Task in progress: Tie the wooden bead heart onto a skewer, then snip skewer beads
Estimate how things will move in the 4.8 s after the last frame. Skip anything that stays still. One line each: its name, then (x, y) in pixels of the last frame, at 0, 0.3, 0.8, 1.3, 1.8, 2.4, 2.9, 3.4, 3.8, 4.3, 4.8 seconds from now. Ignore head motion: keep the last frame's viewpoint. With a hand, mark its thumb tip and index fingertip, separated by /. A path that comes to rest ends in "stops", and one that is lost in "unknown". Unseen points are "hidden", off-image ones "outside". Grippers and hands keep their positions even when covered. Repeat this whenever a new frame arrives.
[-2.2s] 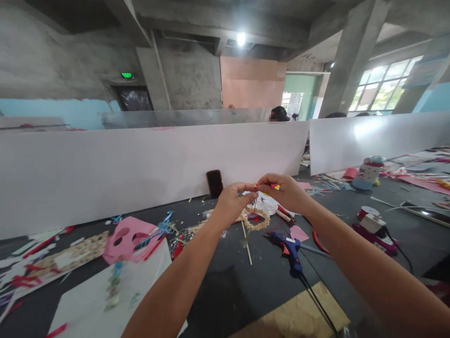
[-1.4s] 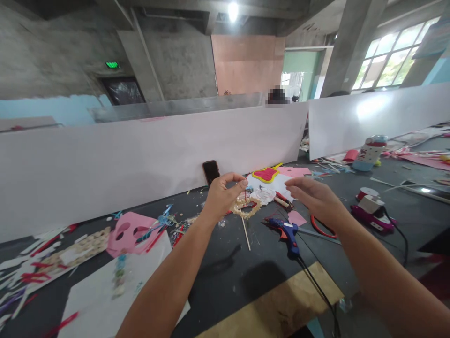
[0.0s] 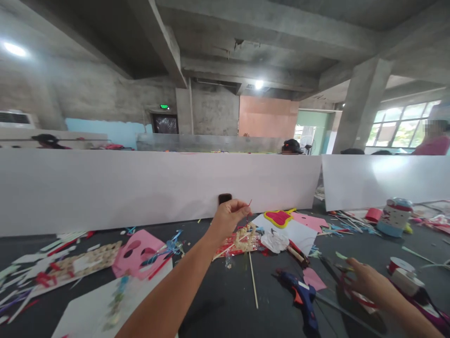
wooden bead heart with red string and green tassel: (246, 239) (242, 242) (242, 254) (244, 266) (240, 272) (232, 275) (232, 282) (236, 283) (240, 288) (240, 279) (238, 275)
scissors with red and yellow handles: (349, 284) (357, 267) (285, 267) (277, 267) (272, 268) (265, 268) (266, 274) (270, 273) (272, 280) (281, 275) (290, 275)
left hand: (254, 207)/(251, 212) (247, 211)/(244, 213) (247, 224)/(244, 226) (251, 238)/(250, 236) (247, 241)/(247, 240) (241, 248)/(241, 245) (242, 251)/(243, 252) (246, 255)/(245, 255) (248, 257)/(251, 257) (248, 248)/(246, 251) (245, 244)/(242, 247)
right hand: (352, 277)/(345, 269) (350, 265)/(340, 255) (275, 271)/(272, 236) (270, 271)/(264, 239) (270, 269)/(260, 245) (258, 280)/(252, 245) (259, 279)/(250, 253) (258, 296)/(254, 249) (261, 288)/(256, 255) (270, 278)/(259, 254) (279, 270)/(274, 252)

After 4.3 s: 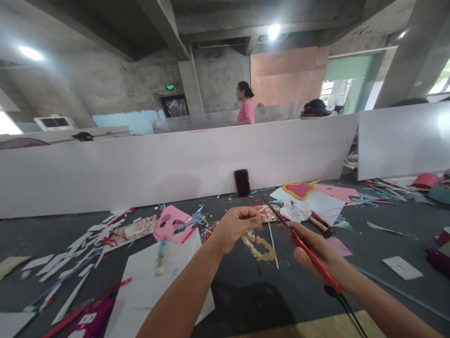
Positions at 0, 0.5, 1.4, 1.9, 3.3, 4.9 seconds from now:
wooden bead heart with red string and green tassel: (259, 247) (257, 244) (263, 216) (274, 215) (376, 140) (434, 126)
scissors with red and yellow handles: (304, 247) (314, 246) (299, 287) stops
left hand: (266, 220)/(264, 223) (262, 216)/(260, 219) (264, 187)/(264, 189) (283, 186)/(282, 189) unknown
right hand: (291, 248)/(279, 225) (301, 240)/(296, 223) (281, 192)/(275, 183) (288, 180)/(284, 183) (382, 108)/(387, 112) (446, 88)/outside

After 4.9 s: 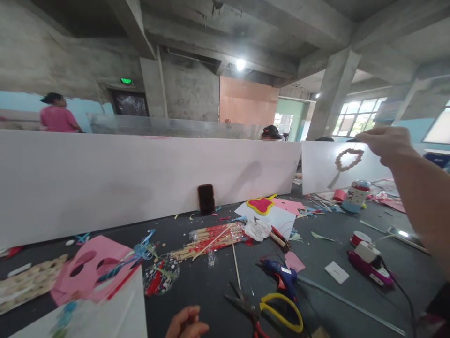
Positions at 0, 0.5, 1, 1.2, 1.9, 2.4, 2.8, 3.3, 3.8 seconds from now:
wooden bead heart with red string and green tassel: (348, 160) (358, 175) (332, 184) (294, 193) (212, 259) (213, 277) (210, 290) (215, 288) outside
right hand: (353, 135)/(360, 136) (361, 153)/(367, 152) (335, 160)/(336, 161) (297, 168)/(296, 172) (209, 221)/(211, 224) (209, 229)/(214, 232) (212, 231)/(216, 239) (211, 254)/(215, 259) (196, 298)/(202, 303)

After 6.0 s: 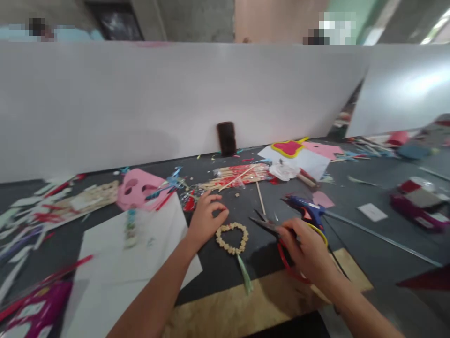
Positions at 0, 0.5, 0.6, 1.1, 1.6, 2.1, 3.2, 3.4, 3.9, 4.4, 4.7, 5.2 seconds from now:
wooden bead heart with red string and green tassel: (232, 238) (232, 238) (232, 238) (232, 238) (232, 238) (232, 238) (212, 142) (209, 140) (248, 144) (242, 165) (239, 158) (233, 161)
left hand: (224, 210)/(225, 212) (224, 210)/(224, 212) (224, 210)/(224, 212) (222, 208)/(223, 211) (222, 209)/(224, 211) (223, 207)/(224, 209) (203, 117)/(200, 119) (202, 112)/(200, 119) (231, 103)/(226, 113) (234, 111)/(230, 116) (226, 107)/(220, 114) (218, 100)/(214, 103)
right hand: (280, 227)/(279, 232) (246, 235)/(239, 227) (250, 234)/(244, 227) (276, 248)/(271, 232) (237, 237)/(233, 225) (285, 238)/(280, 227) (303, 227)/(295, 216) (288, 208)/(278, 195) (238, 178)/(233, 161) (229, 191)/(224, 183) (237, 186)/(230, 191) (236, 189)/(229, 195)

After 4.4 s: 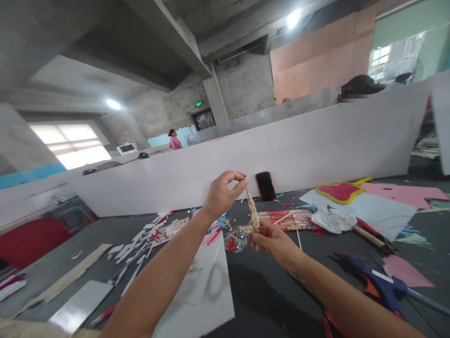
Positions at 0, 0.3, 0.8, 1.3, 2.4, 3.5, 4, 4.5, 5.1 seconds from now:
wooden bead heart with red string and green tassel: (253, 214) (250, 209) (245, 212) (238, 210) (263, 253) (250, 254) (242, 255) (234, 256) (259, 275)
scissors with red and yellow handles: (327, 315) (327, 315) (327, 315) (327, 315) (327, 315) hidden hidden (292, 257) (304, 277)
left hand: (246, 181)/(245, 183) (241, 179)/(239, 183) (237, 177)/(236, 177) (232, 179)/(232, 179) (267, 225)/(271, 220) (251, 224)/(251, 223) unknown
right hand: (251, 234)/(250, 227) (257, 231)/(254, 235) (255, 233)/(253, 239) (250, 241)/(249, 243) (262, 219)/(264, 223) unknown

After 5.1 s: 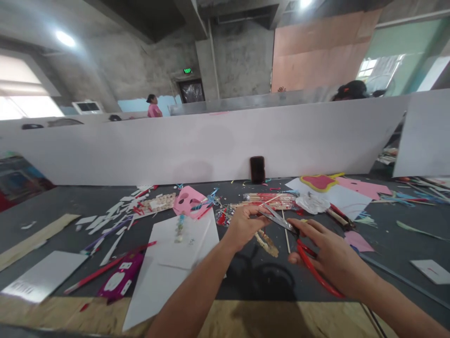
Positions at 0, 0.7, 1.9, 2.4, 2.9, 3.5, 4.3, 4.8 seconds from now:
wooden bead heart with red string and green tassel: (266, 242) (266, 253) (260, 253) (265, 234) (274, 232) (263, 222) (266, 209) (269, 207)
scissors with red and yellow handles: (301, 244) (311, 254) (302, 250) (324, 278) (321, 278) (318, 267) stops
left hand: (273, 218)/(275, 217) (277, 226)/(276, 227) (272, 226)/(270, 228) (269, 209)/(268, 210) (275, 209)/(274, 208) (262, 198)/(268, 187) (251, 190)/(271, 196) (245, 191)/(278, 200)
right hand: (290, 250)/(287, 219) (295, 249)/(290, 234) (291, 244)/(287, 230) (329, 283)/(317, 261) (322, 284)/(321, 276) (266, 197)/(261, 197) (270, 181)/(271, 187) (271, 171)/(273, 178)

